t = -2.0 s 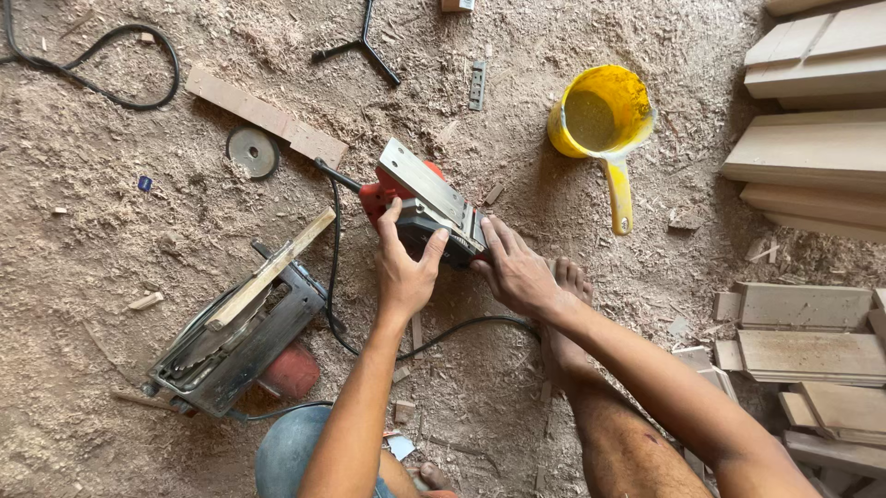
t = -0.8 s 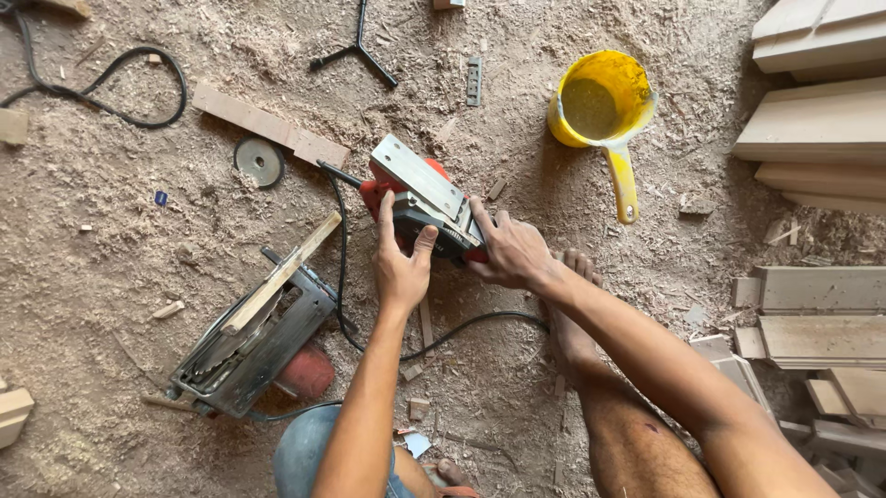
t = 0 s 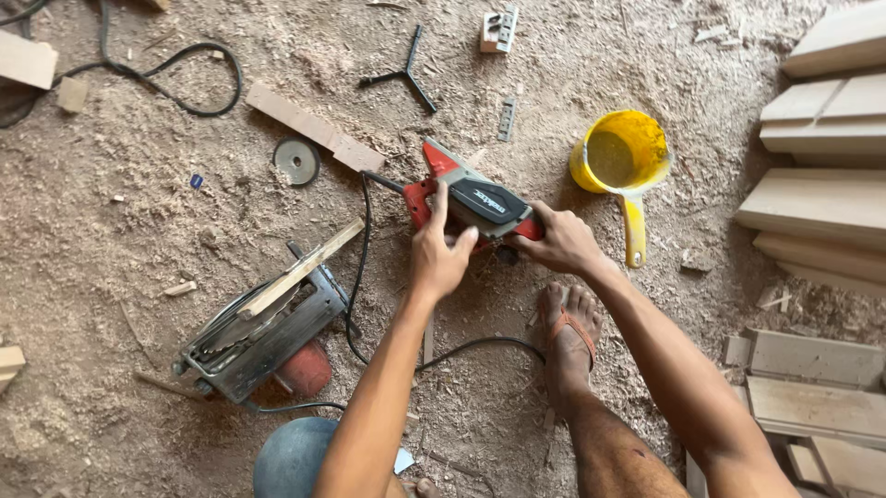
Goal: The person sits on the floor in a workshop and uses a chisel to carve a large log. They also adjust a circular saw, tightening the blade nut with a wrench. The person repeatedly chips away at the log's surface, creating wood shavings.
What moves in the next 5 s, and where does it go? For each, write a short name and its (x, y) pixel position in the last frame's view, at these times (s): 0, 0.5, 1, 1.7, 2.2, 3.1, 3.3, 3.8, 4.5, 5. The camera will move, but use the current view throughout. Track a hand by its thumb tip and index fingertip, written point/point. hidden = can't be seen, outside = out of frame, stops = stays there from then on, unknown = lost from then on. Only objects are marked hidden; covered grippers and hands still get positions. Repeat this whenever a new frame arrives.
circular saw: (269, 336) (269, 336) (295, 321) (329, 342) (409, 326) (411, 418) (420, 421) (418, 416) (382, 442) (400, 437)
wooden saw guide fence with metal rod: (303, 267) (303, 267) (326, 248) (333, 280) (378, 251) (319, 338) (331, 335) (332, 328) (263, 361) (292, 361)
left hand: (470, 232)/(435, 188) (168, 361)/(163, 367) (191, 332)/(218, 332) (300, 415)/(277, 395) (307, 441)/(321, 420) (330, 417)/(325, 409) (339, 414)/(328, 411) (344, 403)/(336, 391) (286, 441)/(262, 440) (304, 424)/(289, 428)
right hand: (511, 240)/(524, 207) (531, 260)/(565, 210) (371, 383)/(394, 352) (245, 461)/(242, 422) (360, 343)/(364, 316) outside outside outside outside outside

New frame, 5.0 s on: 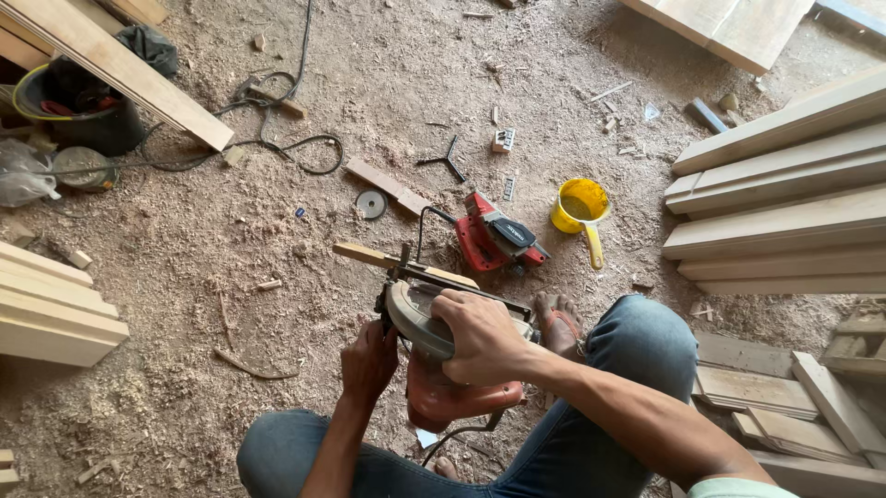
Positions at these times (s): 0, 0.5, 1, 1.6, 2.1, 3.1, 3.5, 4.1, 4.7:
circular saw: (454, 346) (448, 336) (451, 324) (441, 331) (428, 347) (447, 356) (430, 348) (413, 315) (415, 337)
wooden saw guide fence with metal rod: (403, 266) (400, 254) (407, 242) (398, 249) (367, 233) (135, 216) (120, 242) stops
left hand: (392, 329)/(381, 333) (382, 310)/(393, 315) (397, 308)/(386, 320) (340, 344)/(365, 335) (318, 290)/(359, 282) (121, 227)/(81, 251) (377, 390)/(359, 376) (267, 439)/(275, 434) outside
right hand: (451, 361)/(442, 326) (440, 367)/(433, 329) (448, 344)/(443, 312) (449, 344)/(442, 311) (430, 387)/(431, 352) (461, 389)/(442, 357) (436, 343)/(401, 304) (405, 287)/(396, 266) (384, 320)/(392, 313)

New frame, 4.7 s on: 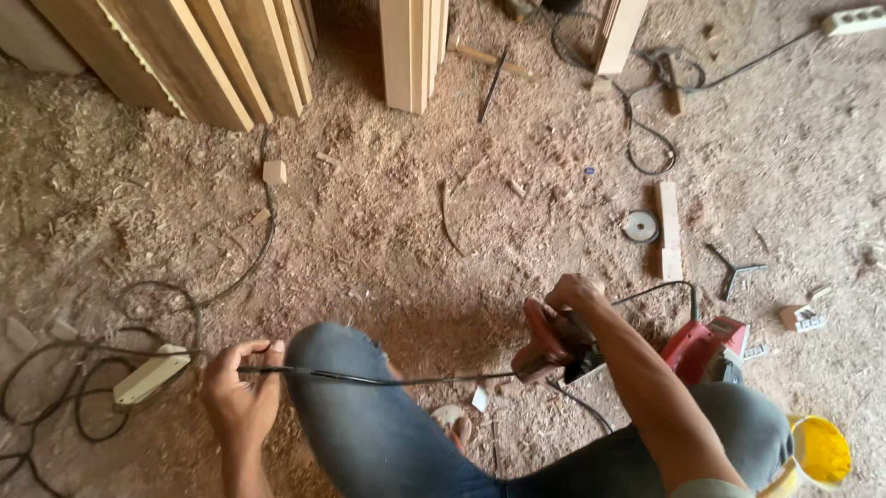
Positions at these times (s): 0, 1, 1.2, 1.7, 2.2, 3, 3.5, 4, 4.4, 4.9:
circular saw: (558, 342) (558, 296) (558, 296) (558, 296) (558, 296) hidden hidden hidden hidden hidden
left hand: (276, 348)/(263, 347) (337, 292)/(335, 291) (363, 291)/(361, 288) (490, 334)/(472, 281) (501, 430)/(491, 394) outside unknown
right hand: (553, 304)/(562, 306) (643, 202)/(637, 218) (715, 264)/(720, 250) (678, 437)/(724, 410) (690, 388)/(705, 367) unknown

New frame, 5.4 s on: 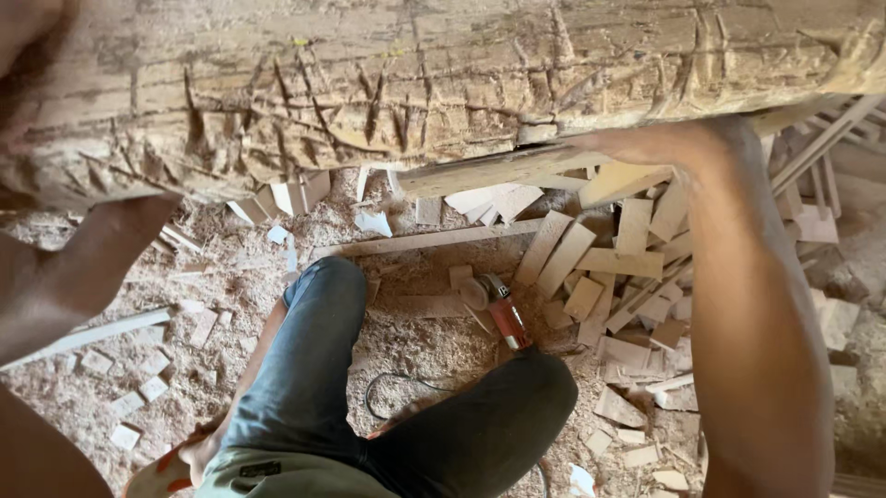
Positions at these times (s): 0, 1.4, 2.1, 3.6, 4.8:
left hand: (152, 157)/(121, 62) (607, 191)/(599, 151) (617, 229)/(616, 194) (638, 217)/(646, 182) (508, 213)/(503, 196)
right hand: (590, 126)/(587, 135) (653, 162)/(655, 171) (517, 206)/(538, 224) (543, 181)/(576, 151) (655, 153)/(645, 155)

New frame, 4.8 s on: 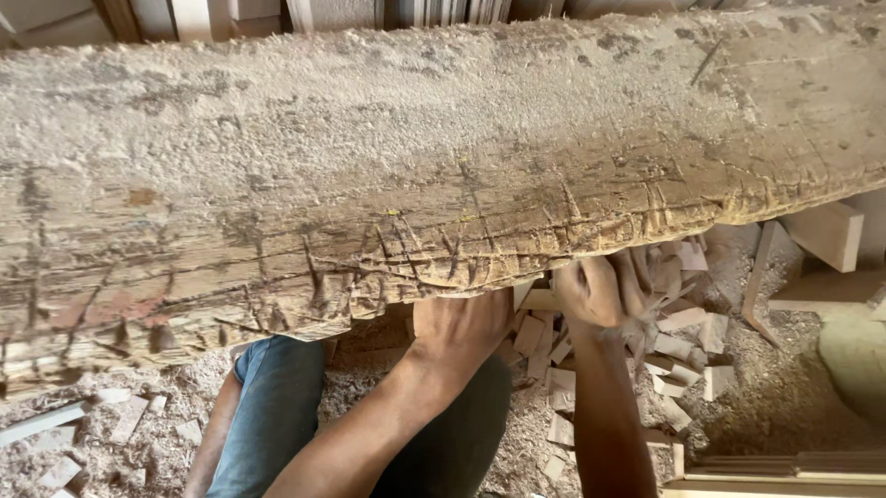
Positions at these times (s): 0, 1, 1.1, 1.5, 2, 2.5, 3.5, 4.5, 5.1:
left hand: (478, 281)/(473, 267) (482, 287)/(481, 273) (475, 288)/(479, 263) (474, 277)/(478, 256) (518, 281)/(492, 248) (515, 290)/(501, 250) (500, 293)/(492, 261) (505, 276)/(502, 254) (506, 265)/(505, 247)
right hand: (592, 230)/(585, 232) (583, 249)/(595, 263) (573, 240)/(583, 235) (555, 243)/(567, 238) (604, 281)/(632, 298) (565, 259)/(582, 257) (582, 255)/(587, 262) (597, 241)/(600, 246) (611, 263)/(623, 272)

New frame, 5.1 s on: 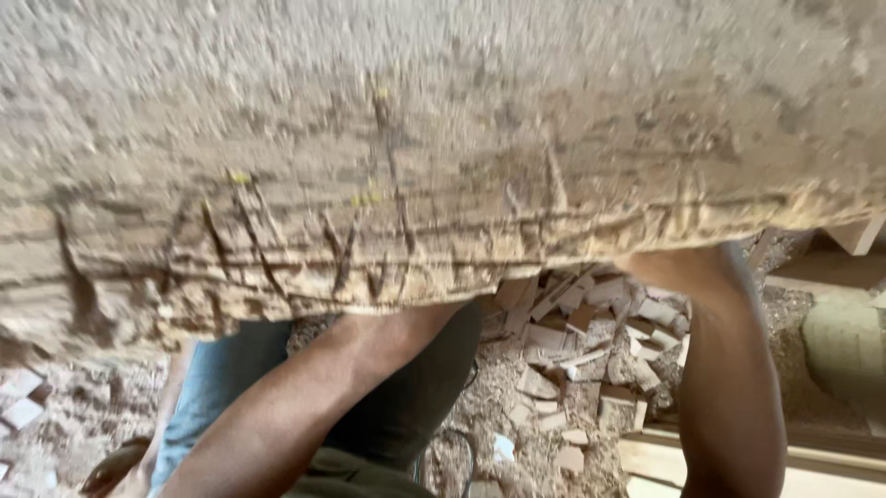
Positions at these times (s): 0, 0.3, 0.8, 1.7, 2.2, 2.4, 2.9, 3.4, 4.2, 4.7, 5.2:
left hand: (491, 221)/(492, 201) (469, 217)/(473, 207) (472, 210)/(456, 190) (469, 269)/(475, 217) (426, 339)/(431, 305) (402, 346)/(400, 329) (372, 352)/(374, 315) (362, 360)/(362, 322) (361, 363)/(360, 334) (358, 364)/(360, 327) (405, 359)/(409, 323)
right hand: (612, 230)/(624, 242) (619, 183)/(634, 210) (596, 196)/(602, 202) (634, 180)/(582, 177) (603, 151)/(572, 155) (608, 155)/(580, 156) (609, 195)/(597, 201) (587, 196)/(586, 200) (599, 164)/(591, 153) (580, 189)/(573, 177) (548, 193)/(540, 196)

